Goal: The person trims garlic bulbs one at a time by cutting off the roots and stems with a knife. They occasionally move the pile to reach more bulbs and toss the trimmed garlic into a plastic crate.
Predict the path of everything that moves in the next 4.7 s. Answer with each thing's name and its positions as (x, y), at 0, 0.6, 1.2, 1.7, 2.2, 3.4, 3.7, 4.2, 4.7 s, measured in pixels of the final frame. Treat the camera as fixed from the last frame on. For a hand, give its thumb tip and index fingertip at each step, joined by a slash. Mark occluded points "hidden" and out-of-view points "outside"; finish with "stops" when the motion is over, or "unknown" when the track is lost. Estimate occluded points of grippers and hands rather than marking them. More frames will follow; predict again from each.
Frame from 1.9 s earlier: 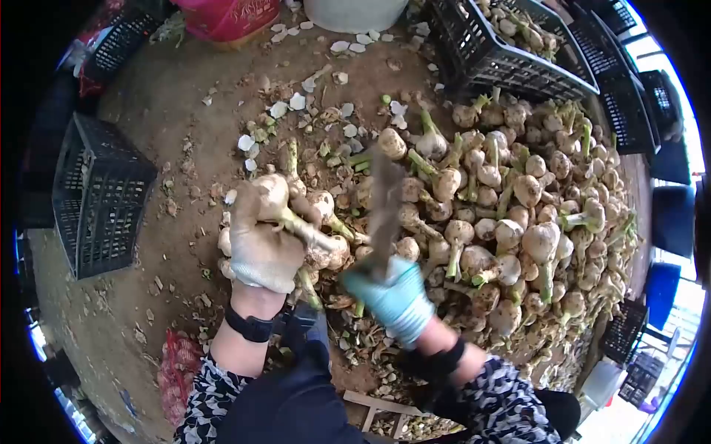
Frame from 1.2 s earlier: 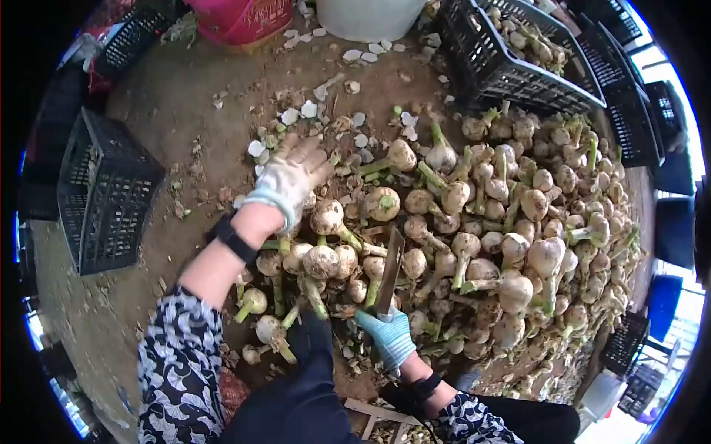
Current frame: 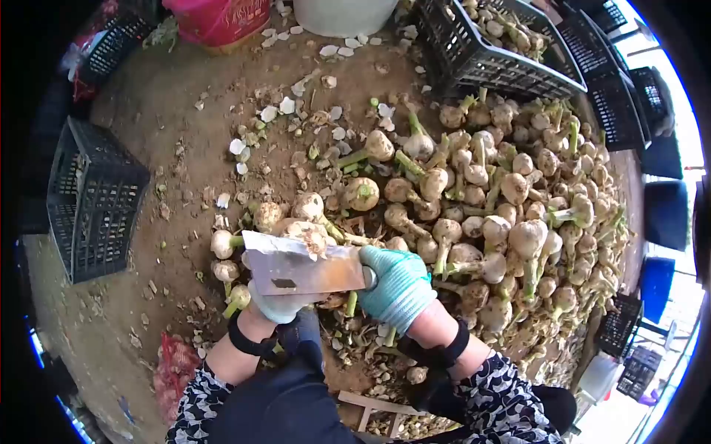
steel cleaver: (308, 268) (360, 240) (408, 246) (420, 213) (379, 217) (316, 294) (372, 225) (309, 309) (309, 344)
garlic bulb with pale stem: (304, 236) (259, 198) hidden hidden hidden hidden hidden hidden hidden
garlic bulb with green stem: (308, 208) (308, 208) (308, 208) (342, 192) (332, 187) stops
large garlic bulb with thick stem: hidden hidden hidden hidden (301, 220) (311, 256) (296, 255) (313, 262) (284, 348)
left hand: (329, 290)/(306, 232) (239, 188)/(268, 184) (316, 211)/(278, 196) (347, 213)/(325, 186) (298, 239)/(289, 198) (327, 317)/(299, 239) (326, 289)/(281, 200) (331, 299)/(287, 227) (327, 395)/(288, 334)
right hand: (360, 272)/(361, 266) (317, 290)/(324, 283) (364, 278)/(370, 280) (377, 248)/(381, 243) (384, 266)/(396, 249) (371, 286)/(371, 278) (376, 270)/(385, 255) (373, 299)/(375, 290) (367, 344)/(368, 329)

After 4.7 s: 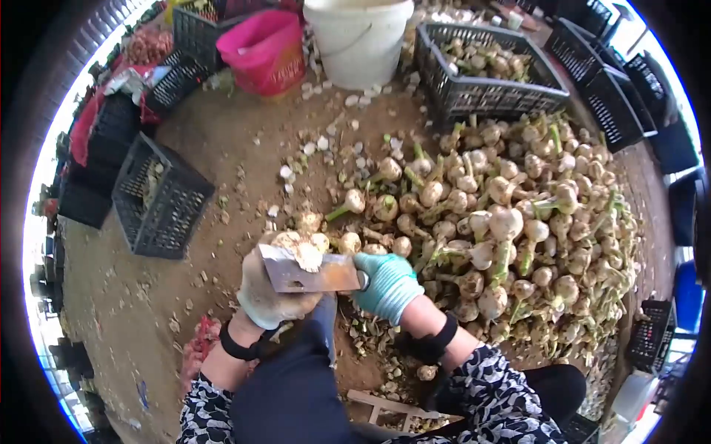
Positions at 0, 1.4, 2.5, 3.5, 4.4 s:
steel cleaver: (313, 272) hidden (529, 363) (335, 273) (319, 304)
garlic bulb with brownish stem: hidden hidden hidden (341, 250) (321, 275)
right hand: (354, 279)/(356, 269) (365, 418)/(372, 407) (493, 381)/(493, 385) (370, 288)/(377, 276) (362, 305)/(364, 297)

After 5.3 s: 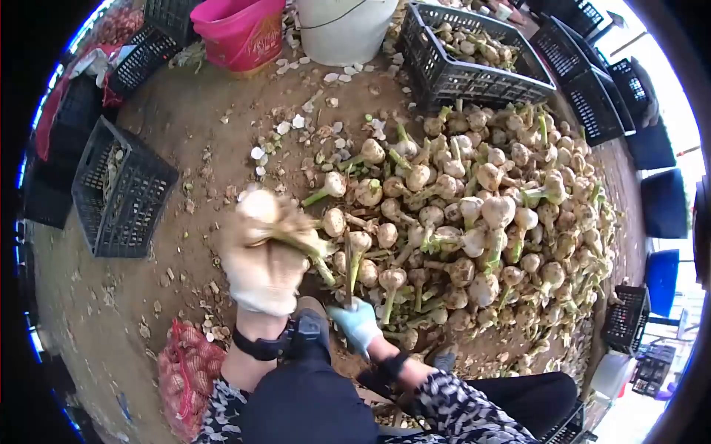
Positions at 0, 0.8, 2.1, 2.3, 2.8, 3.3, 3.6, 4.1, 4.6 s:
steel cleaver: (349, 272) (346, 247) (360, 241) (370, 257) (389, 262) (411, 235) (389, 230) (328, 286) (426, 222)
garlic bulb with green stem: (334, 183) (347, 217) (292, 209) (310, 204) hidden hidden hidden hidden hidden
white garlic bulb with green stem: (243, 229) (243, 229) (243, 229) (243, 229) (241, 227) (277, 175) (325, 221) (337, 252) (307, 261)
left hand: (262, 217)/(280, 204) (360, 243)/(350, 205) (283, 198)/(299, 202) (301, 207)/(324, 200) (241, 212)/(232, 228) (287, 188)/(279, 170) (326, 245)/(325, 207) (342, 277)/(330, 237) (343, 285)/(326, 246)
right hand: (327, 308)/(332, 309) (381, 272)/(389, 259) (323, 278)/(326, 279) (342, 290)/(344, 296) (367, 299)/(371, 300) (383, 272)/(387, 272) (394, 277)/(400, 265) (390, 287)/(393, 281) (423, 264)/(428, 256)

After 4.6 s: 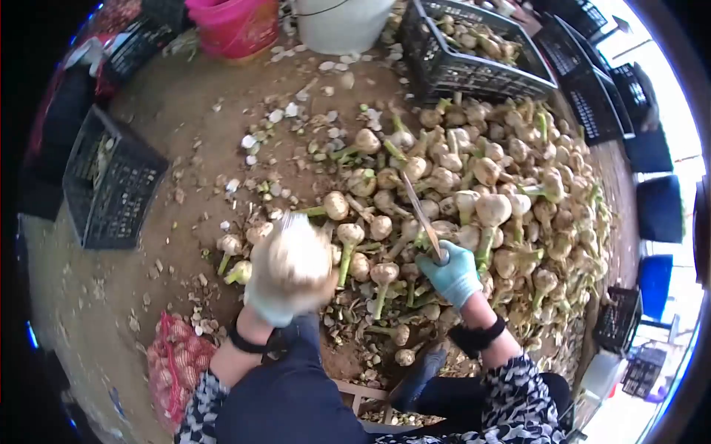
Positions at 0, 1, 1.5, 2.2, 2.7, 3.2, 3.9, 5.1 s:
steel cleaver: (421, 216) (391, 259) (343, 261) (366, 259) (380, 263) (348, 242) (318, 290) (336, 251)
garlic bulb with green stem: (336, 205) (334, 201) (353, 236) (305, 194) hidden hidden hidden hidden
garlic bulb with yellow-green stem: (259, 233) (259, 233) (259, 233) (259, 233) (273, 228) (288, 222) (328, 255) (276, 206)
left hand: (333, 281)/(316, 240) (345, 218)/(327, 193) (355, 270)/(348, 223) (295, 183)/(309, 185) (315, 224)/(282, 192) (292, 239)/(282, 221) (333, 284)/(316, 234) (251, 195)/(281, 192)
right hand: (417, 260)/(422, 251) (363, 290)/(368, 296) (392, 277)/(393, 272) (331, 283)/(335, 280) (351, 297)/(354, 300) (350, 281)/(357, 273) (375, 292)/(377, 285) (306, 285)/(309, 282)

